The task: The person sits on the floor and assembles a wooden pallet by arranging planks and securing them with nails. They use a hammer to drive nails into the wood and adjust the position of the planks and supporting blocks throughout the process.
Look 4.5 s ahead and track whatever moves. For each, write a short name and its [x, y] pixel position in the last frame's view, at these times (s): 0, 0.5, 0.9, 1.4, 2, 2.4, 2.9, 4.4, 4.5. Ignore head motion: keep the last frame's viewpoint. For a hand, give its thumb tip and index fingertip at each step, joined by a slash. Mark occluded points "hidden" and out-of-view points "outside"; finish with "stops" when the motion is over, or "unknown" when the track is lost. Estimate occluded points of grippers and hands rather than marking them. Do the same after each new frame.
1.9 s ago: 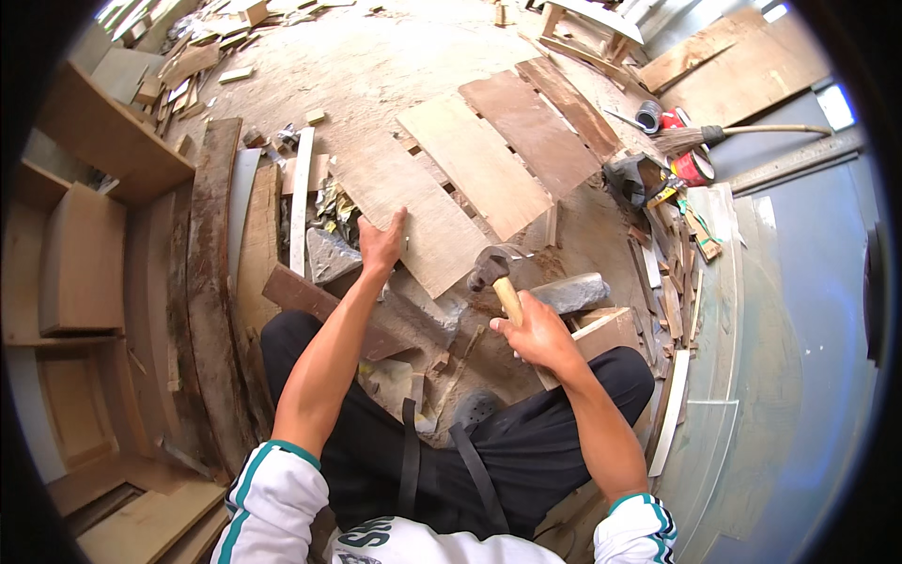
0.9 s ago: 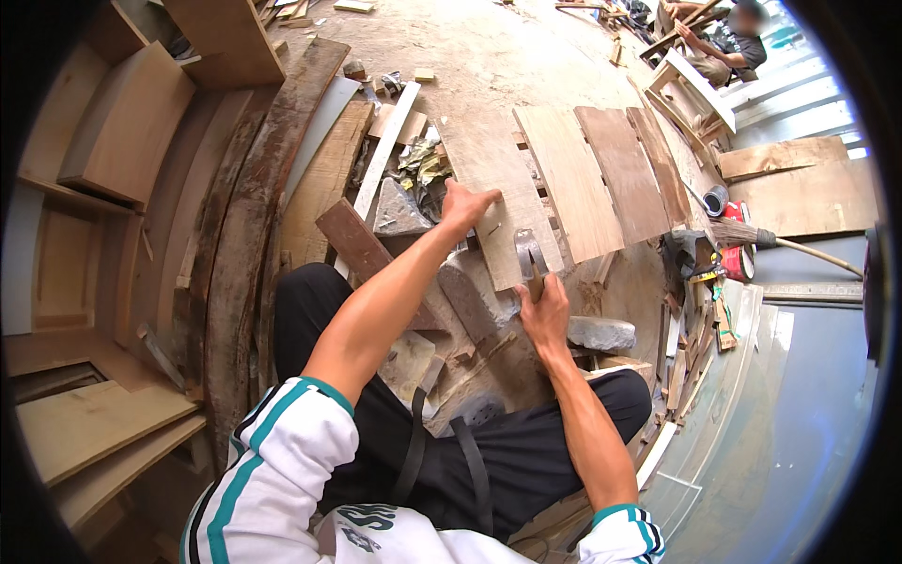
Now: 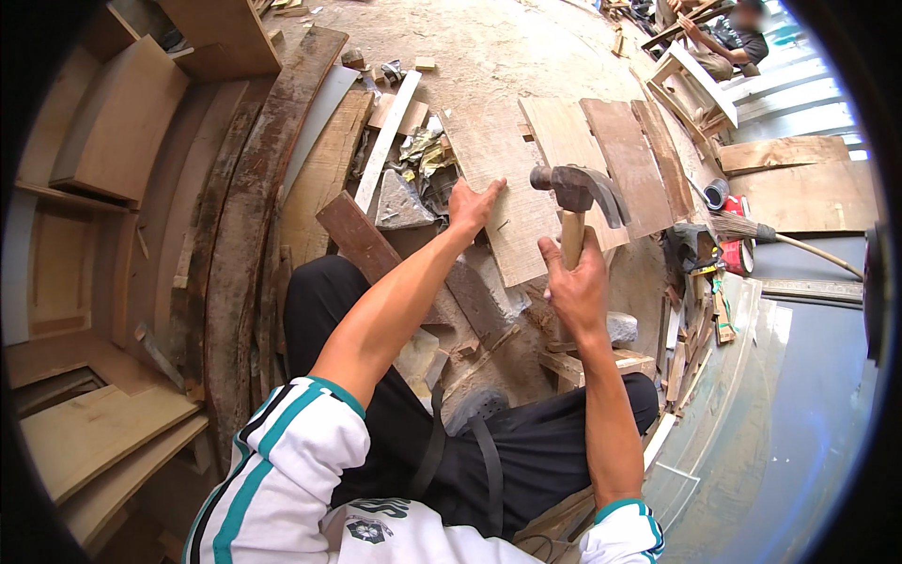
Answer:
claw hammer with wooden handle: [574, 219] [583, 218] [586, 218] [535, 258] [586, 193] [566, 187] [589, 202] [612, 226] [600, 234]
right hand: [541, 242]/[558, 243] [545, 242]/[564, 237] [552, 242]/[563, 238] [509, 269]/[519, 273] [550, 227]/[561, 220] [547, 231]/[562, 215] [557, 236]/[563, 235] [562, 250]/[570, 243] [553, 255]/[560, 249]

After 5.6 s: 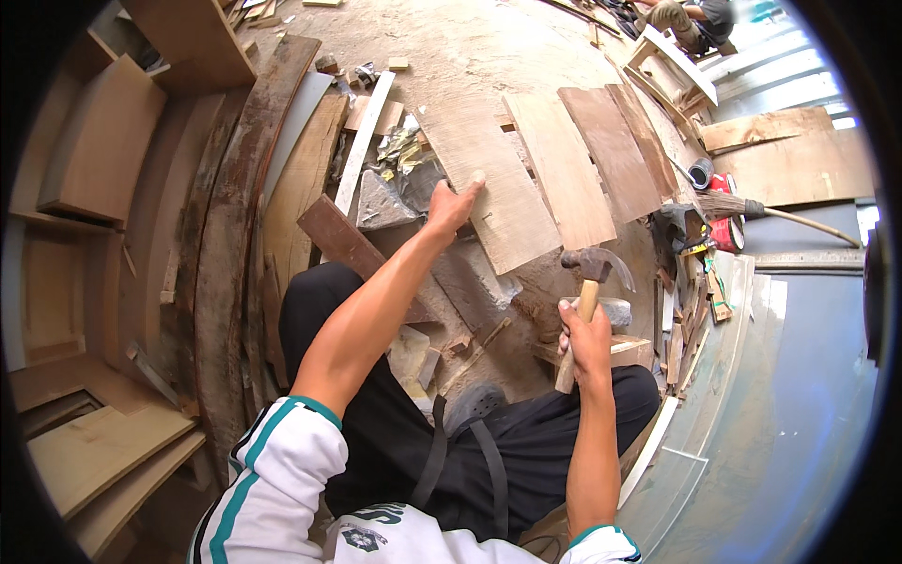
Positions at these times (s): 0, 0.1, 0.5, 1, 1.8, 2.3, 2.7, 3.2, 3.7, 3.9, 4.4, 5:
claw hammer with wooden handle: [589, 292] [585, 291] [556, 273] [551, 289] [536, 268] [599, 267] [604, 267] [561, 274] [532, 278] [543, 260] [535, 242] [583, 240]
light wooden plank with a nail: [488, 183] [488, 181] [481, 179] [485, 182] [487, 184] [501, 167] [517, 162] [488, 184] [490, 184] [484, 185] [486, 184] [493, 182]
left hand: [482, 181]/[462, 184] [479, 180]/[458, 177] [475, 176]/[457, 176] [469, 157]/[451, 160] [478, 159]/[455, 164] [489, 143]/[494, 149] [526, 143]/[519, 140] [471, 158]/[454, 174] [479, 161]/[447, 166] stops
right hand: [563, 303]/[572, 311] [555, 296]/[563, 305] [531, 281]/[540, 291] [527, 300]/[540, 296] [508, 278]/[517, 288] [572, 275]/[579, 282] [579, 266]/[581, 273] [538, 279]/[545, 291] [525, 265]/[549, 263] [533, 248]/[555, 249] [537, 242]/[555, 241] [554, 249]/[559, 269]

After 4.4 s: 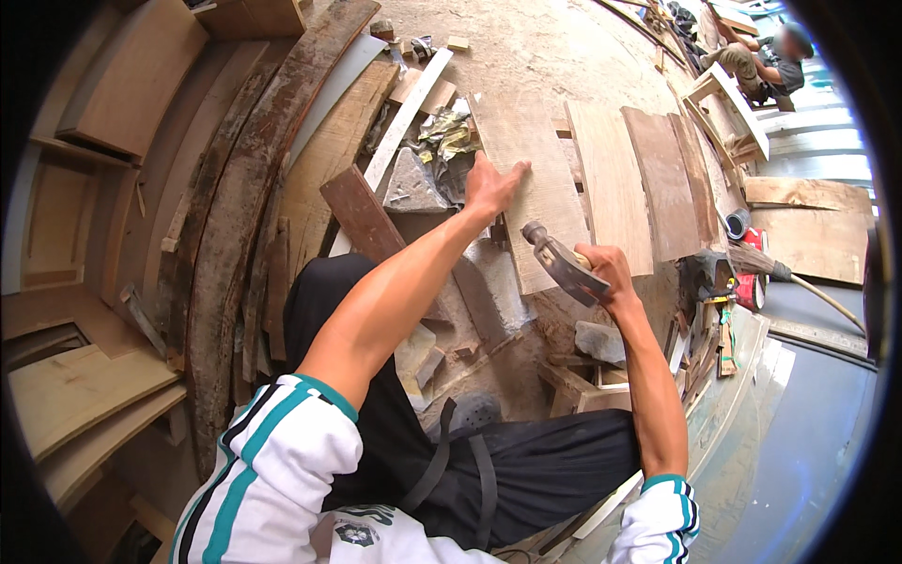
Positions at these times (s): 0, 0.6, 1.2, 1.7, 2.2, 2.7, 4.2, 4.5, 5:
claw hammer with wooden handle: [569, 265] [623, 278] [601, 329] [606, 333] [596, 328] [637, 339] [593, 307] [610, 317] [685, 410]
light wooden plank with a nail: [528, 190] [537, 191] [535, 189] [546, 184] [538, 188] [587, 180] [539, 200] [552, 207] [602, 304]
left hand: [526, 166]/[493, 161] [531, 166]/[498, 163] [529, 161]/[501, 158] [541, 152]/[510, 152] [527, 161]/[497, 159] [571, 138]/[550, 135] [498, 307]/[473, 238] [488, 318]/[482, 235] [486, 309]/[493, 238]
right hand: [571, 266]/[590, 268] [592, 281]/[591, 302] [576, 327]/[577, 340] [586, 324]/[582, 339] [575, 320]/[574, 339] [623, 323]/[610, 340] [566, 290]/[573, 290] [593, 296]/[598, 297] [670, 397]/[667, 390]

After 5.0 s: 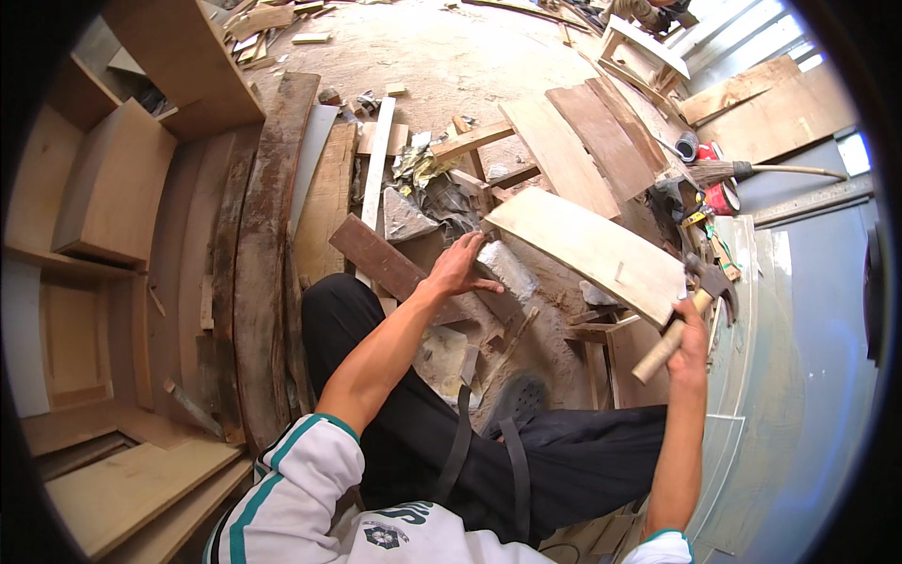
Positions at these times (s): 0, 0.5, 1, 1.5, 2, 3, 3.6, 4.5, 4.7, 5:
claw hammer with wooden handle: [698, 306] [751, 371] [710, 300] [682, 248] [677, 269] [692, 228] [664, 252] [662, 261] stops
light wooden plank with a nail: [592, 251] [666, 330] [631, 306] [622, 274] [606, 271] [609, 247] [602, 258] stops
square grey concrete block: [505, 268] [514, 264] [501, 287] [502, 287] [519, 298] [497, 352] [473, 336] stops
short dark brown board: [388, 266] [388, 266] [388, 266] [388, 266] [388, 266] [388, 266] [389, 264] [373, 240] [356, 226] [342, 257]
left hand: [502, 292]/[487, 234] [504, 282]/[483, 237] [484, 300]/[484, 252] [478, 299]/[476, 254] [496, 312]/[489, 269] [465, 373]/[489, 375] [414, 295]/[382, 284] [378, 243]/[362, 250] [343, 215]/[329, 220] [329, 243]/[310, 238]
right hand: [679, 299]/[676, 297] [730, 367]/[727, 368] [691, 308]/[689, 312] [673, 266]/[679, 268] [660, 279]/[662, 277] [677, 240]/[677, 239] [658, 270]/[662, 269] [662, 283]/[669, 280] stops

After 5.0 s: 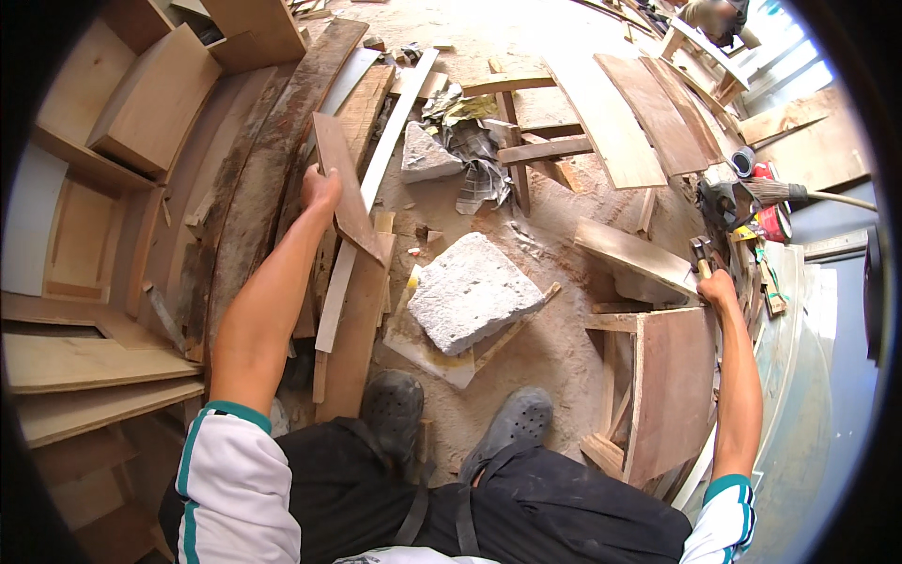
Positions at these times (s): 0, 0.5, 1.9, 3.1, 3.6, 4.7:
claw hammer with wooden handle: [703, 264] [702, 263] [707, 268] [721, 270] [719, 274] [718, 284]
light wooden plank with a nail: [637, 255] [636, 255] [639, 255] [657, 255] stops
square grey concrete block: [472, 292] [472, 292] [464, 223] [464, 215] stops
rough grey concrete chunk: [644, 288] [644, 288] [644, 288] [644, 288] [650, 282] [487, 193]
left hand: [335, 171]/[318, 166] [438, 232]/[414, 208] [438, 189]/[417, 207] [594, 284]/[591, 266] [631, 300]/[623, 261] [473, 221]/[475, 232]

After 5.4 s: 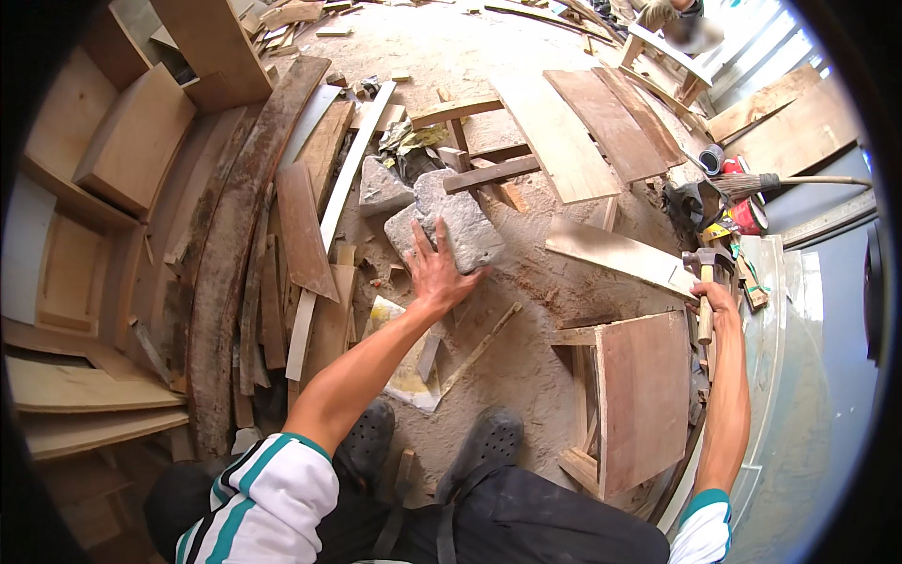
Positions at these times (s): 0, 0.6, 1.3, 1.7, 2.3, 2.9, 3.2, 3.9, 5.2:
claw hammer with wooden handle: [706, 275] [668, 248] [650, 253] [632, 239] [530, 319] [519, 312] [504, 321] [481, 317] [478, 322]
light wooden plank with a nail: [623, 257] [581, 250] [569, 266] stops
short dark brown board: [303, 231] [303, 231] [303, 231] [303, 231] [303, 231] [303, 231] [299, 212] [294, 226] [294, 226]
left hand: [486, 271]/[434, 214] [483, 258]/[432, 203] [418, 266]/[400, 247] [365, 206]/[351, 200] [372, 197]/[368, 194] [366, 189]/[350, 175] [336, 246]/[300, 221] [341, 286]/[324, 259] [375, 204]/[375, 194]
right hand: [692, 287]/[690, 281] [656, 267]/[655, 262] [643, 273]/[645, 271] [638, 264]/[643, 267] [554, 338]/[564, 320] [543, 324]/[548, 320] [529, 332]/[539, 319] [512, 313]/[518, 300] [517, 315]/[516, 302]

